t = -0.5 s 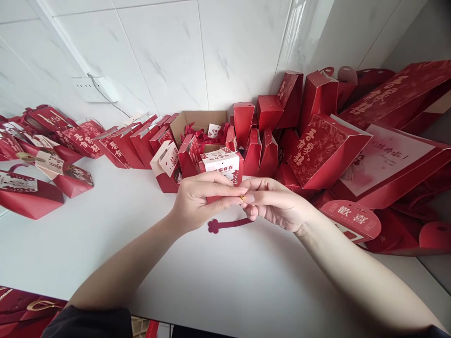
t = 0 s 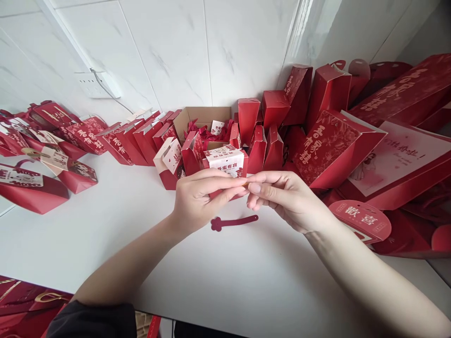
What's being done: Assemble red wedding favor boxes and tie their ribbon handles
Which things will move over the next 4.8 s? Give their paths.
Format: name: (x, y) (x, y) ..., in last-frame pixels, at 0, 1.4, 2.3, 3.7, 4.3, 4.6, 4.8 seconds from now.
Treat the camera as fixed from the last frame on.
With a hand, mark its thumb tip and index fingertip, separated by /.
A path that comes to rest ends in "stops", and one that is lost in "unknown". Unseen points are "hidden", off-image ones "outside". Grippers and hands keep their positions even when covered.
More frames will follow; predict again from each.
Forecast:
left hand: (241, 189)/(252, 181) (243, 188)/(245, 183) (238, 185)/(241, 202) (241, 183)/(239, 209) stops
right hand: (250, 187)/(242, 186) (249, 187)/(250, 192) (246, 185)/(250, 190) (251, 189)/(246, 189) (250, 191)/(243, 189) (249, 192)/(243, 188) (249, 192)/(245, 192)

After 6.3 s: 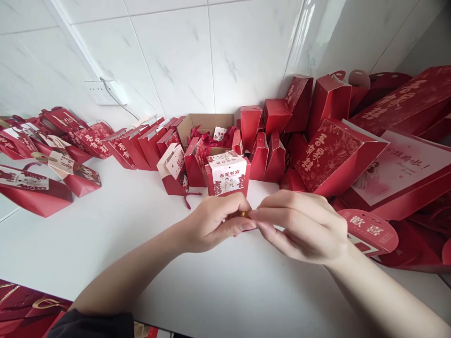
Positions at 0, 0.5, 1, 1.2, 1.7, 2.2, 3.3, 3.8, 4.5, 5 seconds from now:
small gold split pin: (244, 214) (250, 233) (252, 261) (252, 259) (251, 256) (255, 263) (253, 253) (254, 256) (254, 252) (256, 255)
left hand: (249, 221)/(241, 227) (258, 241)/(254, 236) (258, 263)/(250, 257) (253, 259)/(248, 255) (248, 256)/(244, 252) (248, 261)/(251, 258) (254, 256)/(245, 255) (257, 257)/(250, 252) stops
right hand: (259, 224)/(250, 222) (265, 233)/(262, 238) (270, 257)/(257, 261) (271, 261)/(255, 265) (266, 258)/(258, 258) (269, 256)/(254, 265) (267, 251)/(261, 261) (270, 254)/(262, 260) (263, 253)/(261, 252) (264, 253)/(259, 257)

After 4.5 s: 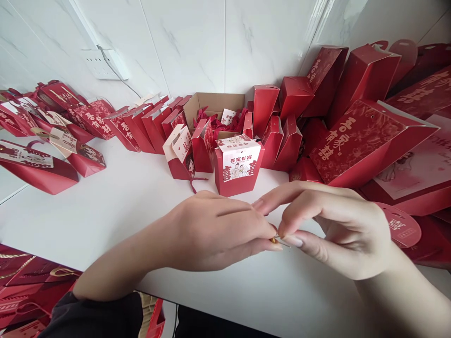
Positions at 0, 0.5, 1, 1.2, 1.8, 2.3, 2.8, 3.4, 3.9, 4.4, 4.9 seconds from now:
small gold split pin: (275, 239) (277, 243) (269, 225) (270, 221) (271, 222) (275, 229) (278, 234) (278, 241) (278, 238) (278, 240) (278, 241)
left hand: (275, 242)/(266, 239) (276, 243)/(268, 239) (275, 223)/(266, 226) (275, 222)/(264, 224) (272, 220)/(268, 225) (277, 227)/(270, 230) (281, 236)/(271, 233) (285, 245)/(277, 241) (287, 248)/(268, 238) (283, 250)/(267, 237) (276, 248)/(265, 242)
right hand: (285, 241)/(285, 241) (287, 241)/(285, 245) (300, 221)/(304, 217) (311, 214)/(321, 236) (281, 225)/(284, 226) (284, 228)/(286, 225) (286, 233)/(286, 234) (304, 243)/(303, 229) (287, 235)/(284, 236) (287, 235)/(286, 239) (290, 237)/(286, 240)

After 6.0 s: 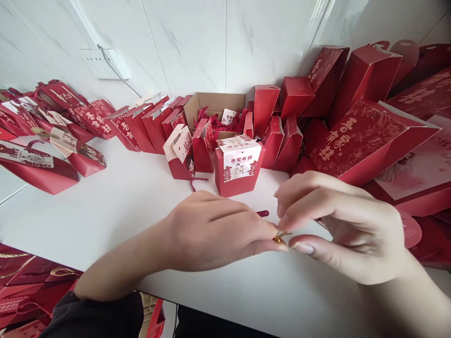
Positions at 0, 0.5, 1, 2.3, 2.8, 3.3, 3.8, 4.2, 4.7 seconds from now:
small gold split pin: (279, 238) (275, 229) (265, 202) hidden (262, 222) (262, 219) (274, 211) (269, 185) (257, 175)
left hand: (275, 246)/(268, 238) (276, 237)/(268, 236) (274, 218)/(264, 223) (289, 230)/(281, 257) (287, 232)/(273, 251) (285, 232)/(279, 248) (276, 218)/(281, 244) (269, 191)/(275, 206) (252, 176)/(254, 181)
right hand: (290, 243)/(288, 233) (284, 229)/(284, 229) (293, 214)/(284, 206) (279, 226)/(287, 225) (274, 230)/(281, 230) (274, 229)/(284, 232) (275, 224)/(285, 221) (284, 191)/(277, 178) (269, 185)/(260, 179)

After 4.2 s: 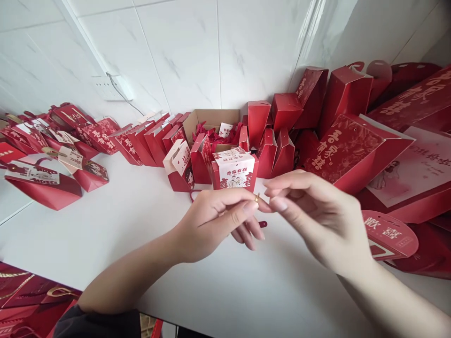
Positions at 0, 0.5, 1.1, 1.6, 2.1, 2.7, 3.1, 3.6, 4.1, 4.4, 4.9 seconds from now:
red favor box with white cartoon couple flap: (235, 172) (235, 172) (243, 181) (253, 184) (253, 186) (256, 186) (253, 186) (249, 192) (249, 189) (246, 183) (247, 182)
small gold split pin: (259, 199) (250, 188) (264, 169) (276, 162) (270, 163) (280, 159) (272, 164) (272, 163) (255, 160) hidden hidden
left hand: (258, 205)/(266, 218) (245, 189)/(248, 194) (237, 180)/(242, 168) (244, 191)/(250, 179) (245, 189)/(251, 174) (243, 188)/(248, 169) (244, 189)/(248, 173) (243, 188)/(248, 182) (246, 177)/(242, 179) (246, 163)/(244, 163) (237, 161)/(239, 164)
right hand: (272, 205)/(265, 192) (262, 197)/(253, 192) (274, 172)/(267, 170) (280, 162)/(277, 161) (277, 165)/(275, 163) (288, 161)/(285, 157) (277, 168)/(274, 163) (278, 167)/(275, 163) (258, 162)/(256, 159) (257, 149)/(256, 146) (258, 146)/(257, 150)

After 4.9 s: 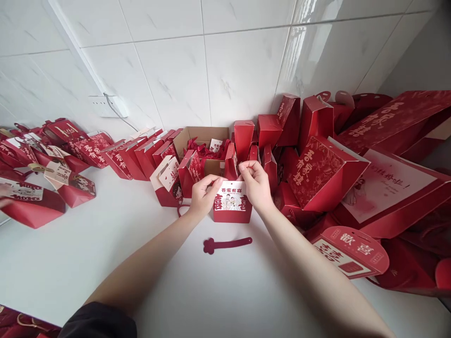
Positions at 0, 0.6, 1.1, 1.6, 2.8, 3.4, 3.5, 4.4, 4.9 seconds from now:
dark red flower-ended handle strap: (228, 244) (228, 244) (228, 244) (228, 244) (212, 246) (210, 239) (217, 218) (238, 187) (239, 187)
left hand: (223, 180)/(226, 182) (223, 181)/(228, 184) (229, 185)/(233, 184) (229, 182)/(230, 184) (231, 185)/(231, 185) stops
right hand: (241, 165)/(241, 169) (240, 167)/(240, 170) (241, 168)/(241, 171) (238, 169)/(239, 172) (221, 240)/(221, 250) (222, 241)/(221, 249) (228, 222)/(230, 234) (246, 192)/(246, 201) (247, 191)/(246, 201)

